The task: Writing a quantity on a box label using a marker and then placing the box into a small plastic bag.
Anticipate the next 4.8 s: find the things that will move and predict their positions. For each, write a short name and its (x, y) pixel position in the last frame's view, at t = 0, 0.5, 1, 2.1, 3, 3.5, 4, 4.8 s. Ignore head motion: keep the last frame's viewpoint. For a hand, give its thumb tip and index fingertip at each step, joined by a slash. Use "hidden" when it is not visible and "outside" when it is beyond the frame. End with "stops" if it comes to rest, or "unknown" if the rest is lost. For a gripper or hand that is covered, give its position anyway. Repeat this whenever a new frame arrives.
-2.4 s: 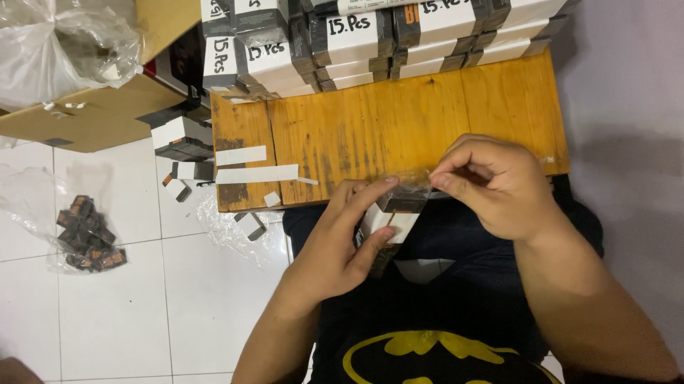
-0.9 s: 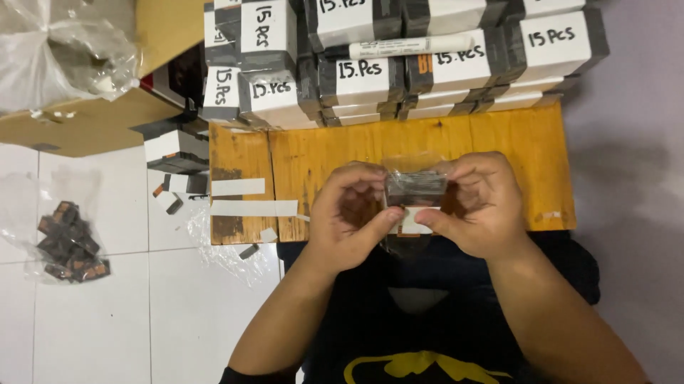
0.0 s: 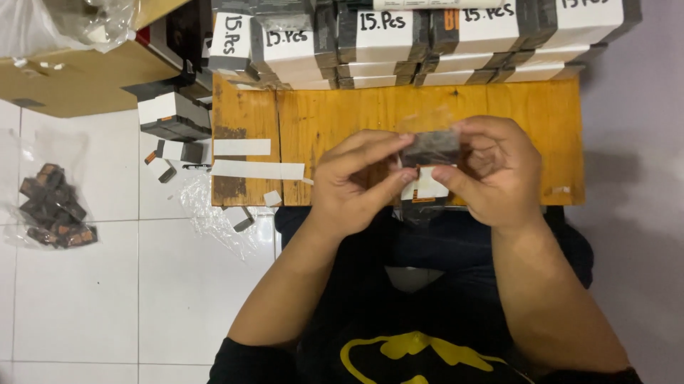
black and white box pack in clear plastic bag: (427, 173) (427, 171) (428, 168) (422, 179) (417, 197) (411, 207) (411, 175) (415, 187)
left hand: (419, 172)/(411, 138) (413, 178)/(416, 157) (412, 169)/(391, 135) (409, 180)/(410, 179) (416, 180)/(412, 160) (409, 173)/(412, 148) (396, 148)/(395, 131) (406, 152)/(408, 143)
right hand: (440, 172)/(467, 123) (435, 180)/(462, 136) (434, 182)/(473, 140) (422, 192)/(434, 158) (453, 172)/(446, 157) (477, 162)/(466, 172) (439, 153)/(451, 125) (435, 153)/(438, 142)

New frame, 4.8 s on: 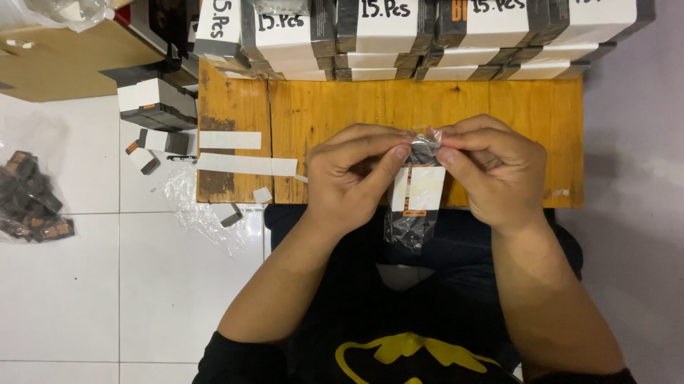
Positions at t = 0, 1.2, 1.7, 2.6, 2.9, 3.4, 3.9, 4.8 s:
black and white box pack in clear plastic bag: (417, 188) (393, 204) (409, 193) (423, 179) (430, 177) (426, 185) (427, 190) (419, 200)
left hand: (409, 151)/(412, 141) (413, 168)/(419, 142) (417, 170)/(419, 135) (419, 183)/(418, 162) (417, 194)/(421, 174) (420, 192)/(418, 174) (418, 188)/(420, 172) (423, 198)/(415, 178)
right hand: (437, 152)/(441, 141) (441, 182)/(448, 164) (470, 149)/(465, 157) (435, 187)/(457, 147) (433, 192)/(452, 149) (429, 196)/(432, 162) (439, 197)/(430, 168) (434, 195)/(428, 177)

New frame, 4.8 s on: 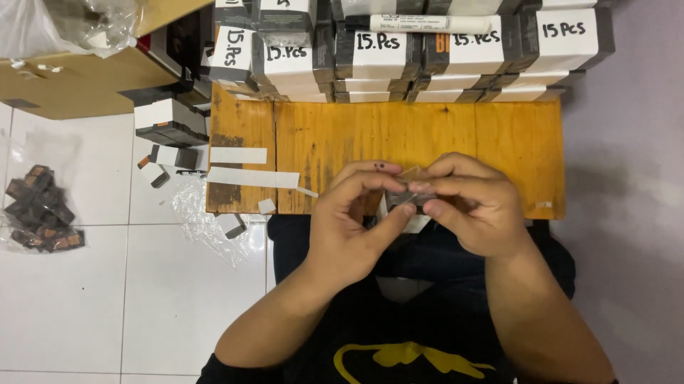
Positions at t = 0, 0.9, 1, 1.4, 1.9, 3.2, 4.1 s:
black and white box pack in clear plastic bag: (407, 209) (428, 193) (428, 189) (423, 185) (429, 177) (427, 189) (424, 184)
left hand: (411, 208)/(403, 190) (428, 191)/(426, 178) (428, 188)/(426, 175) (425, 179)/(421, 174) (433, 175)/(424, 144) (429, 173)/(428, 166) (429, 192)/(432, 173)
right hand: (421, 205)/(416, 189) (436, 189)/(435, 169) (435, 185)/(434, 165) (434, 183)/(430, 160) (438, 182)/(435, 149) (438, 175)/(441, 167) (433, 184)/(441, 177)

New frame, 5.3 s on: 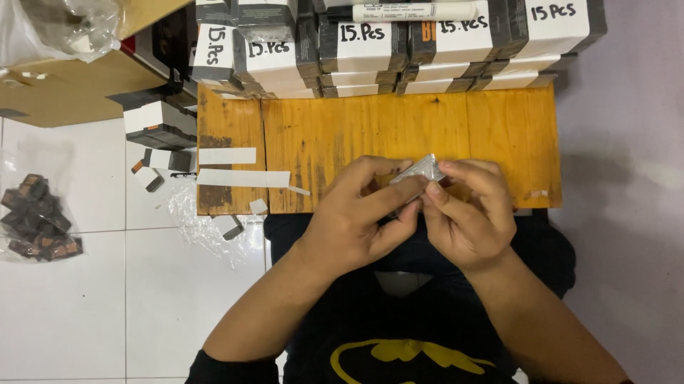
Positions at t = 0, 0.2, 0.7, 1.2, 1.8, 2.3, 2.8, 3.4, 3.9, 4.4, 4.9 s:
black and white box pack in clear plastic bag: (416, 178) (416, 178) (412, 179) (314, 138) (175, 134) (162, 136) (170, 134) (174, 135) stops
left hand: (417, 204)/(422, 183) (414, 205)/(423, 185) (415, 205)/(419, 187) (281, 158)/(288, 127) (143, 134)/(127, 128) (130, 141)/(113, 135) (136, 141)/(120, 133) (140, 140)/(124, 133) (140, 140)/(124, 133) (140, 139)/(126, 132) (143, 139)/(131, 131)
right hand: (426, 189)/(429, 183) (425, 187)/(432, 185) (476, 152)/(491, 135) (436, 150)/(438, 129) (274, 194)/(270, 161) (262, 190)/(249, 142) (262, 192)/(249, 138) (265, 193)/(246, 148) (266, 192)/(244, 146) (266, 192)/(248, 147) (267, 192)/(250, 149)

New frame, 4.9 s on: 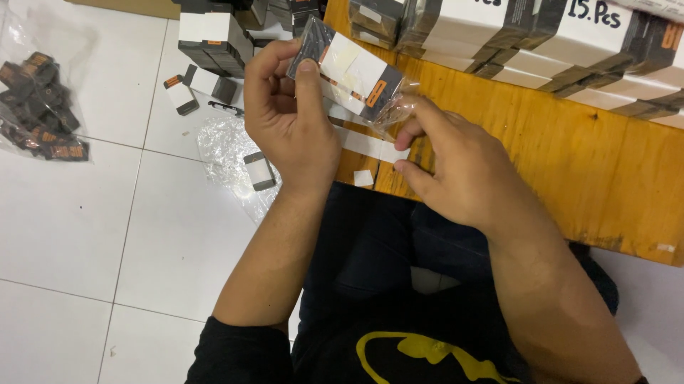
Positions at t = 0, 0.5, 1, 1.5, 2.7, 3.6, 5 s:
right hand: (400, 167)/(395, 111) (400, 167)/(397, 132) (401, 167)/(390, 133) (399, 165)/(399, 141) (403, 167)/(405, 152) (404, 167)/(403, 152) (413, 82)/(411, 100)

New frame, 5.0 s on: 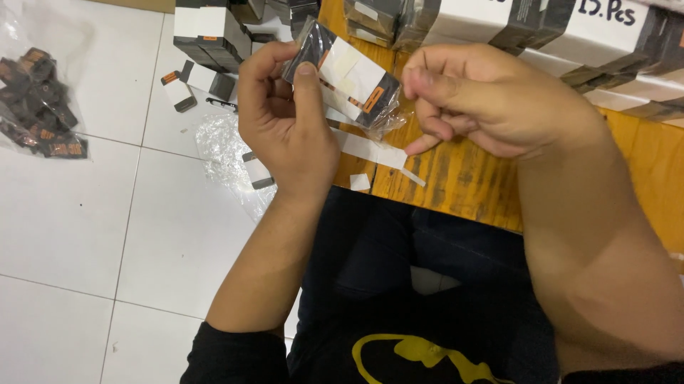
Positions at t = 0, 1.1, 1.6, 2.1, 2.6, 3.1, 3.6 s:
right hand: (409, 85)/(408, 104) (443, 82)/(409, 108) (452, 71)/(399, 105) (466, 70)/(394, 108) (489, 53)/(398, 102) (404, 159)/(416, 152) (407, 151)/(425, 165)

